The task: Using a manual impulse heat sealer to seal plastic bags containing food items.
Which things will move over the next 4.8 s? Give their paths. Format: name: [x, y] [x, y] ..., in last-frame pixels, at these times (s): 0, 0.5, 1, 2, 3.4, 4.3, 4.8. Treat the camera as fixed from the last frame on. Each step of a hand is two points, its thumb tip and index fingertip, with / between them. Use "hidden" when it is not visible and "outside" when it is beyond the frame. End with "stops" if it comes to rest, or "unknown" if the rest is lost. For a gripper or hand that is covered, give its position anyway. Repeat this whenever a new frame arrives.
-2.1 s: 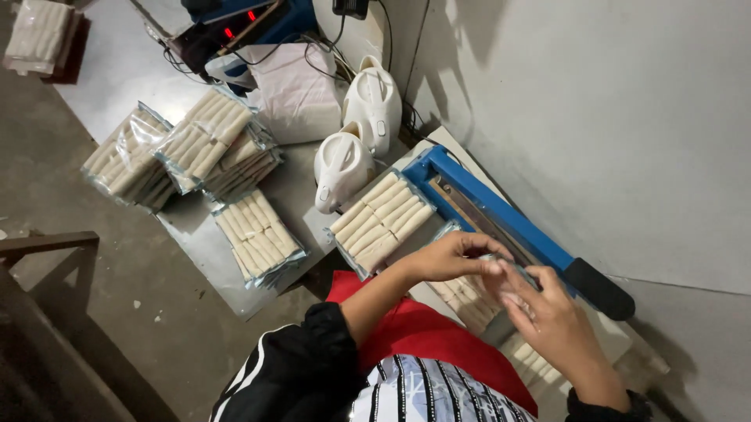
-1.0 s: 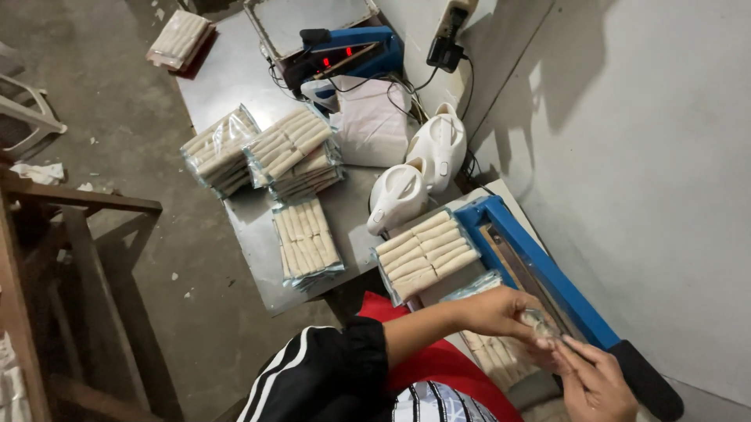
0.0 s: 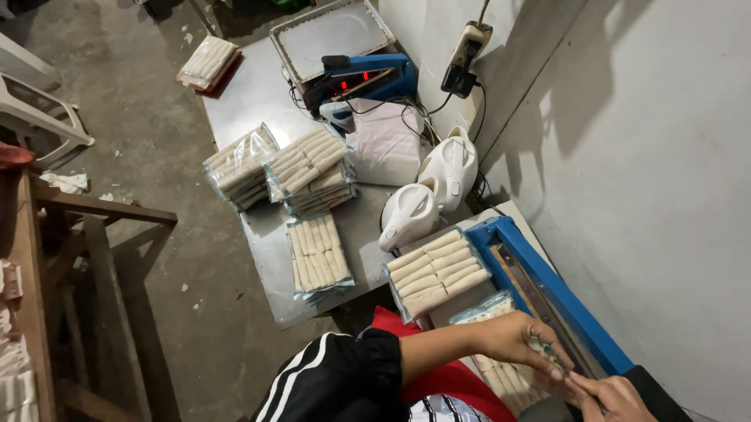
blue impulse heat sealer with black handle: [571, 313] [571, 313] [571, 313] [571, 313] [544, 295] [546, 290] [544, 289]
clear bag of spring rolls: [553, 366] [560, 381] [558, 371] [567, 340] [568, 307] [570, 304] [556, 308]
left hand: [552, 374]/[571, 364] [555, 386]/[569, 381] [559, 374]/[573, 371] [557, 316]/[550, 313] [524, 394]/[572, 375] [527, 405]/[579, 369] [524, 404]/[576, 369]
right hand: [577, 391]/[567, 366] [579, 404]/[571, 393] [585, 400]/[588, 401] [599, 369]/[606, 374] [600, 319]/[593, 341] [604, 321]/[602, 341] [602, 310]/[593, 328]

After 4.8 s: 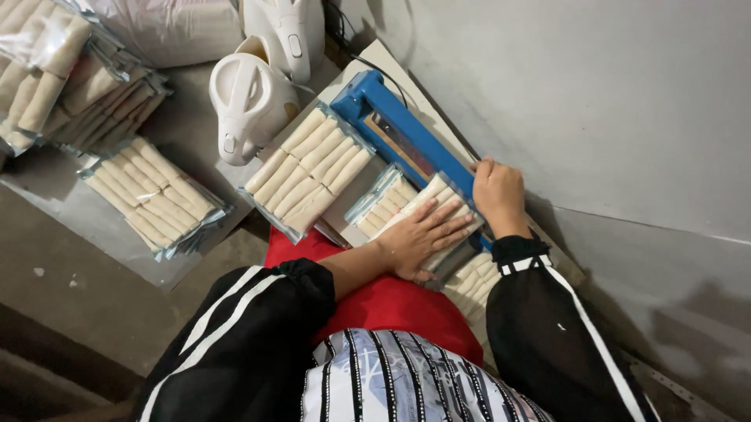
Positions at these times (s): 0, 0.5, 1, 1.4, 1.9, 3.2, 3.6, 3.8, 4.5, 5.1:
blue impulse heat sealer with black handle: [428, 150] [421, 148] [421, 150] [438, 161] [449, 167] stops
clear bag of spring rolls: [433, 227] [450, 190] [461, 200] [460, 230] [455, 240] [488, 294] [568, 357] stops
clear bag of spring rolls: [307, 170] [307, 170] [307, 170] [307, 170] [307, 170] [313, 167] [382, 198] [432, 245] [438, 236] [436, 232]
left hand: [429, 275]/[470, 230] [430, 272]/[470, 226] [432, 274]/[472, 227] [432, 277]/[472, 231] [414, 236]/[418, 196] [318, 159]/[293, 124] [368, 207]/[375, 174] [425, 256]/[443, 233] [454, 206]/[461, 217] [457, 251]/[478, 212]
right hand: [487, 158]/[480, 178] [487, 156]/[478, 180] [489, 157]/[480, 177] [542, 177]/[509, 176] [454, 257]/[464, 246] [505, 290]/[529, 286] [485, 276]/[493, 260] [448, 284]/[466, 251] [459, 267]/[444, 225] [457, 263]/[448, 225]

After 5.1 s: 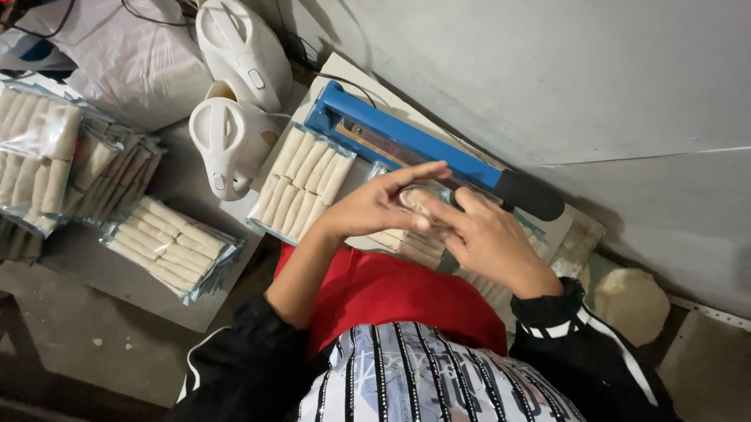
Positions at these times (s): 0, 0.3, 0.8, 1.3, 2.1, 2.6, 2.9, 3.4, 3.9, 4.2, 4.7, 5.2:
clear bag of spring rolls: [425, 209] [439, 213] [436, 210] [452, 228] [437, 215] [430, 219] [431, 220] [426, 226] [422, 221] [425, 218] [426, 217] [426, 212]
left hand: [437, 218]/[450, 177] [441, 216]/[445, 197] [433, 204]/[438, 197] [427, 226]/[462, 221] [435, 221]/[440, 205] [420, 224]/[421, 209] [418, 216]/[416, 207] [425, 202]/[426, 193] [428, 163]/[420, 161] [426, 157]/[419, 158] [424, 160]/[413, 166] [449, 246]/[468, 202]
right hand: [449, 233]/[430, 198] [444, 225]/[452, 199] [452, 228]/[471, 194] [475, 222]/[469, 226] [434, 227]/[435, 221] [439, 221]/[445, 218] [443, 229]/[449, 217] [469, 222]/[472, 217] [472, 187]/[475, 189] [471, 191]/[474, 196] [464, 193]/[480, 187] [474, 186]/[474, 202]

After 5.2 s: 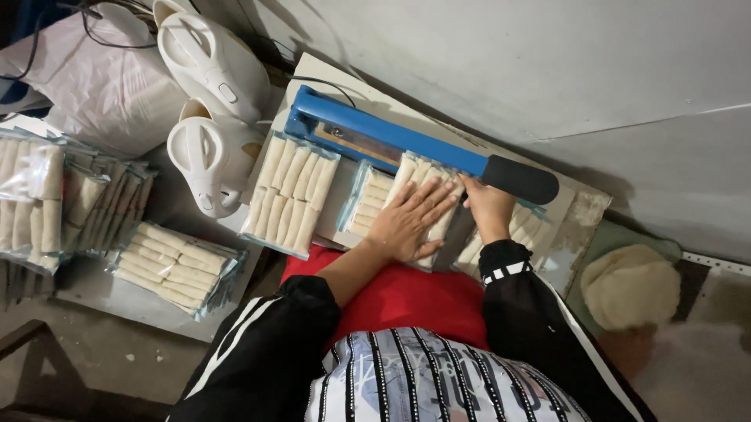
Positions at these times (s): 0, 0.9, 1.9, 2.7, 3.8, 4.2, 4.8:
blue impulse heat sealer with black handle: [418, 145] [398, 145] [403, 144] [394, 135] [420, 147] stops
clear bag of spring rolls: [418, 210] [418, 206] [421, 208] [420, 205] [425, 208] [503, 247] [502, 244]
left hand: [444, 243]/[457, 196] [441, 241]/[458, 193] [441, 245]/[459, 197] [440, 240]/[456, 193] [408, 225]/[400, 174] [334, 200]/[332, 188] [296, 185]/[260, 163]
right hand: [464, 177]/[466, 193] [450, 130]/[458, 152] [453, 124]/[462, 147] [445, 122]/[450, 144] [444, 217]/[459, 198] [518, 251]/[527, 242] [527, 235]/[544, 224]

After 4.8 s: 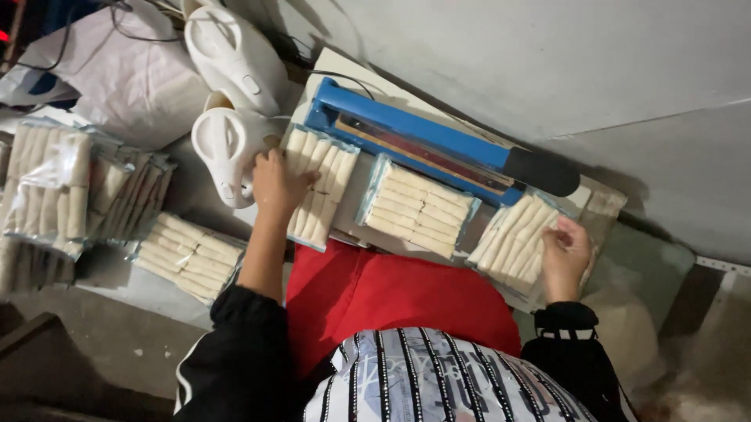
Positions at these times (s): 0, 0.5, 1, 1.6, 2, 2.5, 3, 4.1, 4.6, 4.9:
clear bag of spring rolls: [518, 240] [535, 236] stops
clear bag of spring rolls: [315, 188] [375, 206] [437, 225] [439, 228] [442, 226] [449, 226] [449, 228] [431, 216] [435, 208] [435, 208]
left hand: [315, 178]/[280, 156] [365, 223]/[363, 184] [436, 225]/[442, 203] [426, 191]/[439, 213] [436, 182]/[467, 204] [447, 229]/[453, 212] [453, 221]/[458, 215] [434, 165]/[426, 167] [428, 144]/[421, 152] [428, 159]/[427, 167]
right hand: [543, 232]/[561, 221] [472, 242]/[487, 210] [458, 254]/[440, 220] [469, 254]/[434, 209] [464, 254]/[461, 242] [460, 245]/[469, 223] [468, 230]/[471, 221] [481, 180]/[481, 183] [489, 172]/[494, 169] [504, 162]/[503, 159]

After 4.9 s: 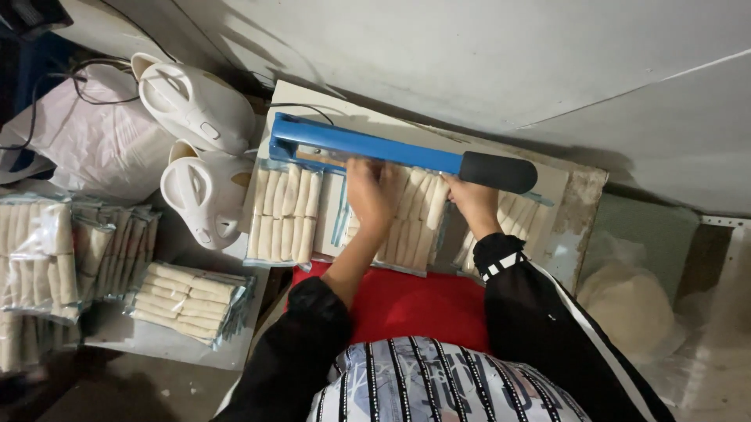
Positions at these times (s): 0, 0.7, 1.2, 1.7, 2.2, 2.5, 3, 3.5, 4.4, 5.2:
blue impulse heat sealer with black handle: [401, 155] [390, 158] [379, 153] [383, 155] [378, 153] [378, 152] [388, 155] [401, 155] stops
clear bag of spring rolls: [406, 219] [407, 215] [405, 211] [406, 214] [404, 213] [402, 209] [404, 216] [404, 216] [509, 236] [519, 240]
clear bag of spring rolls: [283, 215] [283, 215] [283, 215] [283, 215] [283, 215] [283, 215] [283, 215] [288, 209] [288, 222] [416, 240]
left hand: [389, 172]/[389, 181] [440, 251]/[451, 202] [432, 237]/[434, 188] [431, 242]/[435, 191] [431, 243]/[433, 192] [419, 235]/[420, 184] [295, 213]/[255, 186] [292, 210]/[257, 185] [291, 230]/[274, 209] [412, 238]/[416, 231]
right hand: [463, 164]/[464, 161] [446, 124]/[448, 146] [424, 130]/[435, 155] [426, 134]/[438, 157] [415, 127]/[424, 149] [416, 125]/[427, 149] [429, 125]/[437, 147] [432, 220]/[449, 212] [533, 236]/[561, 224] [437, 252]/[428, 245]

